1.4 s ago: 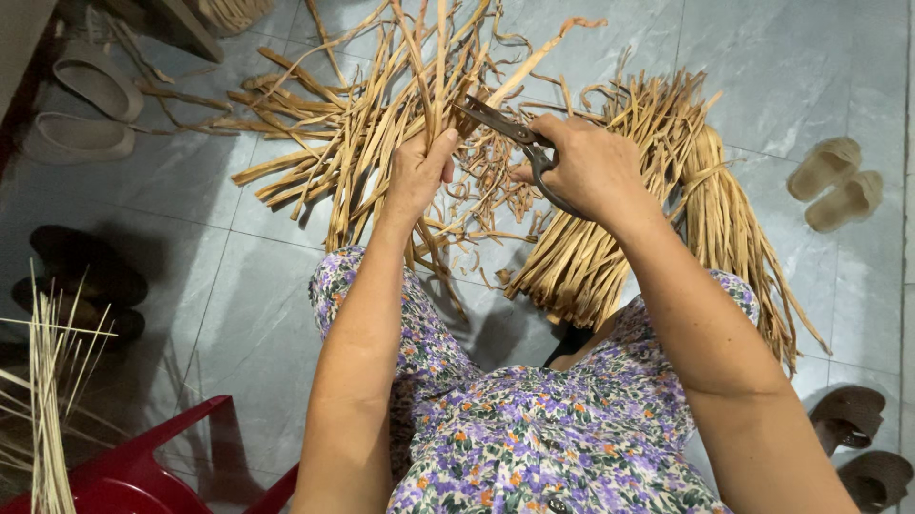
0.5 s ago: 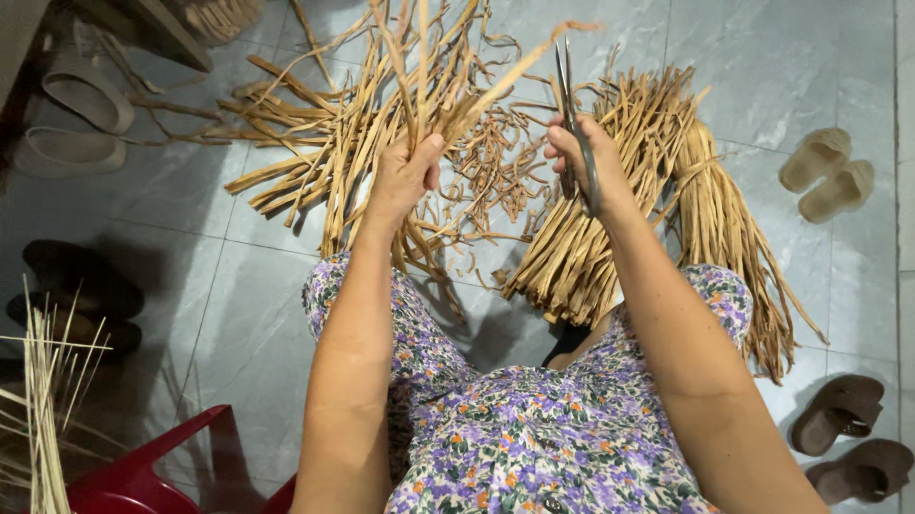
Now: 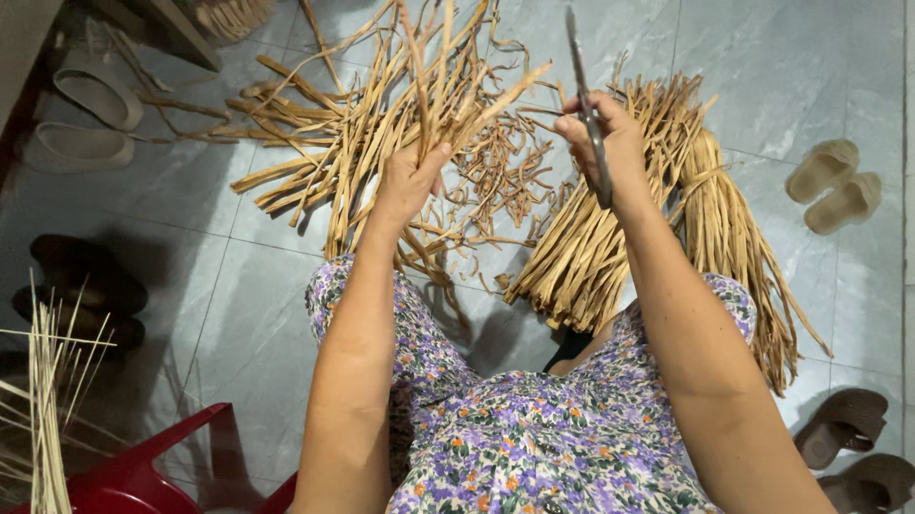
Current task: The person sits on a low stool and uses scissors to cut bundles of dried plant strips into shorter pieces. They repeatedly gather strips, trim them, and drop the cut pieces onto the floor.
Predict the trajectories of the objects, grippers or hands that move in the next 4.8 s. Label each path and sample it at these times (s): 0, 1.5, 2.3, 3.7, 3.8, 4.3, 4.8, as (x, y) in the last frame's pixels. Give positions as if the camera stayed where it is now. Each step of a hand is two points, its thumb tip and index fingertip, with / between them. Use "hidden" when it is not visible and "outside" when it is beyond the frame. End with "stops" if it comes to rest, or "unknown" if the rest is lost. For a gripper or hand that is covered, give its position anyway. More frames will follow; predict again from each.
large metal scissors: (589, 114) (522, 152) (564, 83) (752, 167) (769, 175) (827, 154) (816, 127)
bunch of dried plant strips: (426, 150) (443, 156) (455, 162) (650, 210) (666, 213) (630, 224) (622, 208)
left hand: (446, 144)/(449, 159) (454, 163)/(448, 116) (470, 162)/(470, 152) (622, 280)/(608, 216) (631, 293)/(639, 243) (610, 279)/(593, 267) (589, 265)/(573, 245)
right hand: (552, 121)/(564, 111) (492, 186)/(516, 151) (532, 97)/(543, 84) unknown

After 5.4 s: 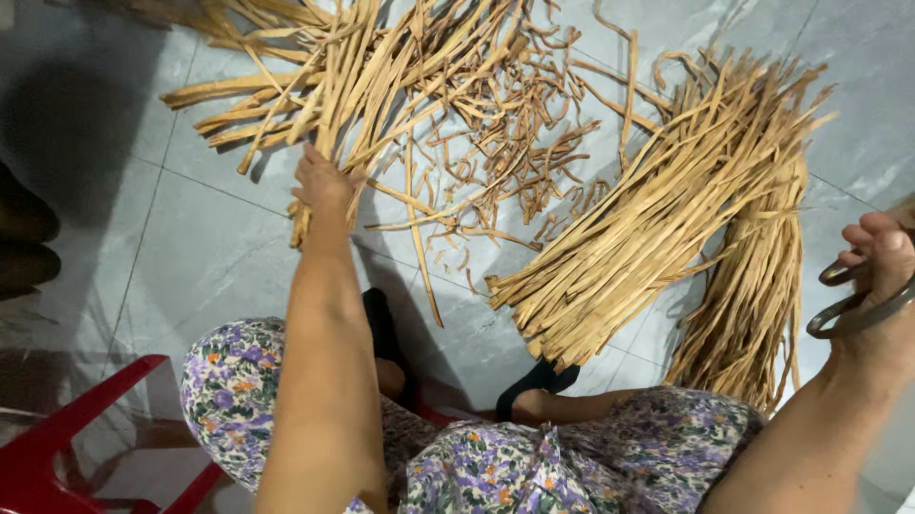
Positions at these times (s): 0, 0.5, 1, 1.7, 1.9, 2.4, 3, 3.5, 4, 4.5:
large metal scissors: (879, 286) (890, 258) outside (726, 281) (643, 380) (616, 387) (598, 281) (592, 226) (559, 281) (656, 366)
bunch of long dried plant strips: (343, 114) (368, 90) (381, 125) (478, 200) (494, 292) (449, 340) (471, 472) (499, 385) (436, 478) (411, 372)
left hand: (366, 179)/(309, 149) (380, 136)/(365, 121) (388, 162)/(365, 156) (484, 98)/(493, 102) (523, 158)/(525, 153) (503, 189)/(510, 175) (525, 220)/(556, 210) (553, 236)/(539, 193) (516, 214)/(534, 200) (484, 194)/(502, 171)
right hand: (889, 242)/(874, 235) (866, 226)/(894, 213) (877, 224)/(895, 218) (645, 294)/(714, 240) (584, 354)/(666, 306) (558, 361)/(616, 325) (536, 311)/(563, 273) (548, 244)/(578, 214) (532, 302)/(545, 275) (578, 350)/(627, 332)

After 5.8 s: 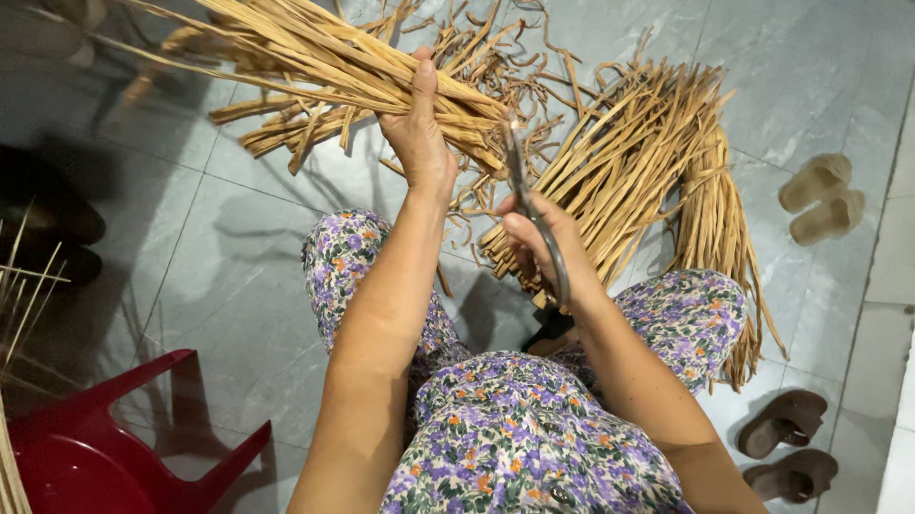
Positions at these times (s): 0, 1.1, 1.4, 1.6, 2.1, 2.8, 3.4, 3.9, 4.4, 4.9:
large metal scissors: (526, 207) (559, 158) (582, 138) (587, 152) (530, 154) (525, 196) (519, 184) (538, 193) (539, 173) (535, 178)
bunch of long dried plant strips: (393, 86) (412, 82) (408, 83) (389, 86) (398, 93) (400, 91) (400, 93) (401, 95) (405, 101) (404, 103)
left hand: (426, 68)/(407, 53) (455, 81)/(444, 70) (443, 76)/(435, 62) (410, 65)/(412, 56) (429, 77)/(437, 66) (429, 78)/(424, 60) (431, 81)/(436, 70) (437, 83)/(440, 67) (440, 86)/(450, 73) (441, 89)/(445, 75)
right hand: (510, 215)/(507, 212) (532, 164)/(533, 168) (555, 140)/(554, 149) (552, 155)/(554, 149) (489, 163)/(506, 149) (491, 194)/(509, 177) (491, 191)/(513, 166) (504, 204)/(522, 182) (504, 189)/(532, 163) (503, 186)/(523, 173)

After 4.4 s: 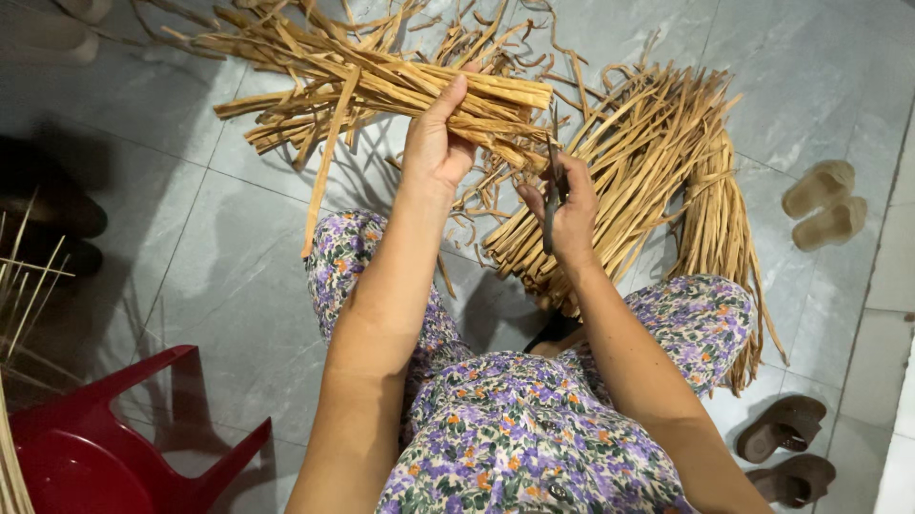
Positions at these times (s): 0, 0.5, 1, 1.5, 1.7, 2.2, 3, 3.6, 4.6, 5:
large metal scissors: (553, 174) (550, 179) (549, 199) (549, 162) (591, 131) (529, 90) (702, 66) (710, 91) (752, 62) (601, 197)
bunch of long dried plant strips: (422, 96) (421, 98) (404, 89) (433, 97) (429, 94) (499, 85) (504, 112) (417, 91) (493, 125) (464, 99)
left hand: (458, 82)/(468, 69) (458, 85)/(463, 71) (441, 77)/(441, 63) (489, 106)/(495, 94) (492, 111)/(496, 98) (525, 140)/(513, 113) (528, 136)/(538, 132) (457, 87)/(449, 74) (515, 126)/(525, 122) (478, 88)/(472, 66)
right hand: (518, 188)/(547, 163) (517, 186)/(538, 173) (523, 204)/(541, 185) (528, 142)/(556, 111) (551, 118)/(576, 100) (490, 95)/(511, 82) (653, 66)/(689, 39) (654, 113)/(671, 89) (777, 22)/(751, 36) (572, 196)/(578, 189)

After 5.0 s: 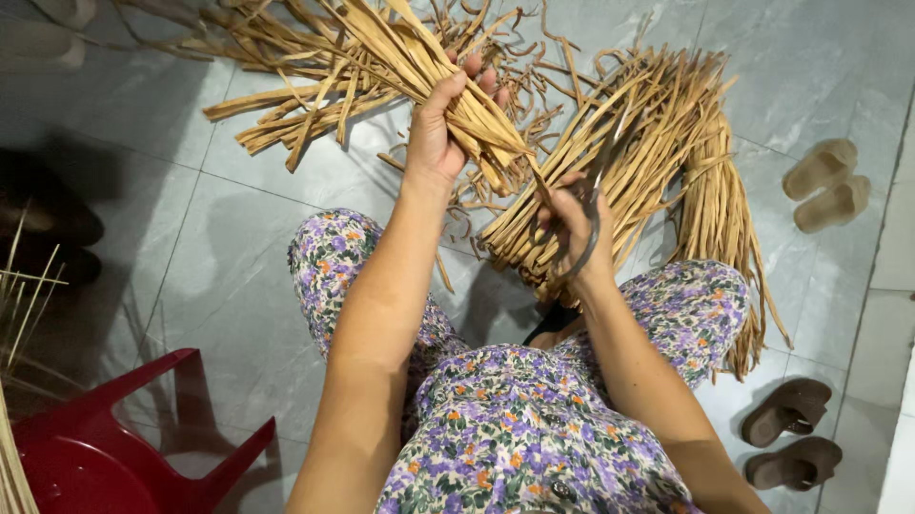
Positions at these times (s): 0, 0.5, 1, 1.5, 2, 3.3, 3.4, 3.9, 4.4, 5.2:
large metal scissors: (590, 183) (575, 145) (594, 151) (554, 201) (577, 135) (510, 274) (509, 272) (578, 155) (577, 102) (549, 85)
bunch of long dried plant strips: (446, 93) (464, 99) (454, 93) (439, 86) (451, 106) (453, 111) (447, 103) (430, 93) stops
left hand: (459, 81)/(452, 59) (488, 102)/(491, 69) (472, 91)/(472, 60) (470, 85)/(468, 59) (490, 118)/(492, 106) (452, 25)/(472, 21) (446, 24)/(470, 24) (452, 77)/(470, 79) (464, 88)/(478, 89) (453, 80)/(444, 124)
right hand: (562, 185)/(567, 176) (546, 154)/(553, 143) (552, 160)/(569, 143) (524, 210)/(543, 188) (536, 160)/(576, 124) (489, 283)/(500, 251) (485, 285)/(499, 251) (550, 169)/(561, 143) (547, 115)/(558, 97) (517, 120)/(548, 73)

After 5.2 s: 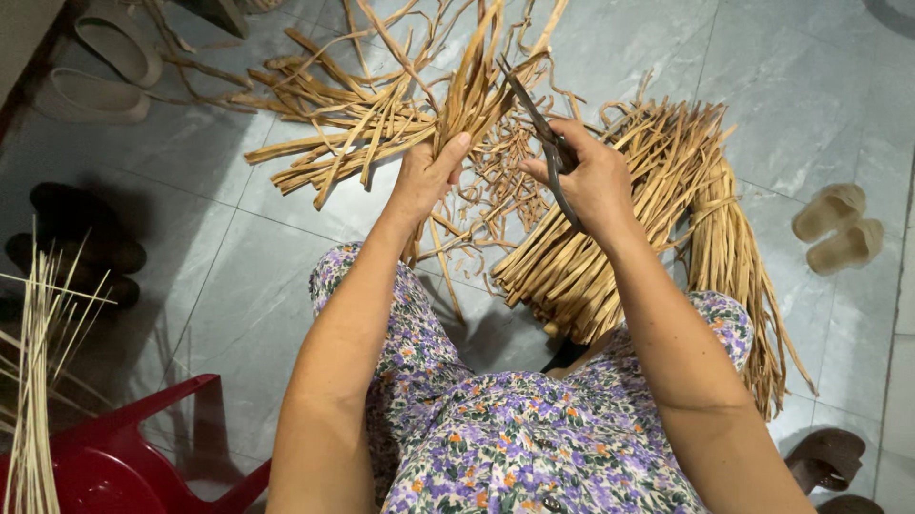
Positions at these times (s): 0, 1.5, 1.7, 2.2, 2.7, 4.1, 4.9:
large metal scissors: (548, 138) (560, 108) (567, 107) (550, 110) (625, 97) (628, 96) (608, 67)
bunch of long dried plant strips: (443, 150) (435, 161) (433, 161) (433, 159) (415, 154) (404, 145) (389, 150)
left hand: (463, 136)/(456, 174) (462, 148)/(458, 121) (463, 147)/(457, 124) (450, 150)/(454, 116) (442, 137)/(434, 107) (424, 142)/(418, 150) (403, 155)/(398, 174)
right hand: (520, 169)/(546, 129) (534, 140)/(560, 105) (535, 133)/(558, 108) (522, 139)/(539, 108) (590, 108)/(607, 88) (607, 100)/(603, 91) (576, 87)/(597, 78)

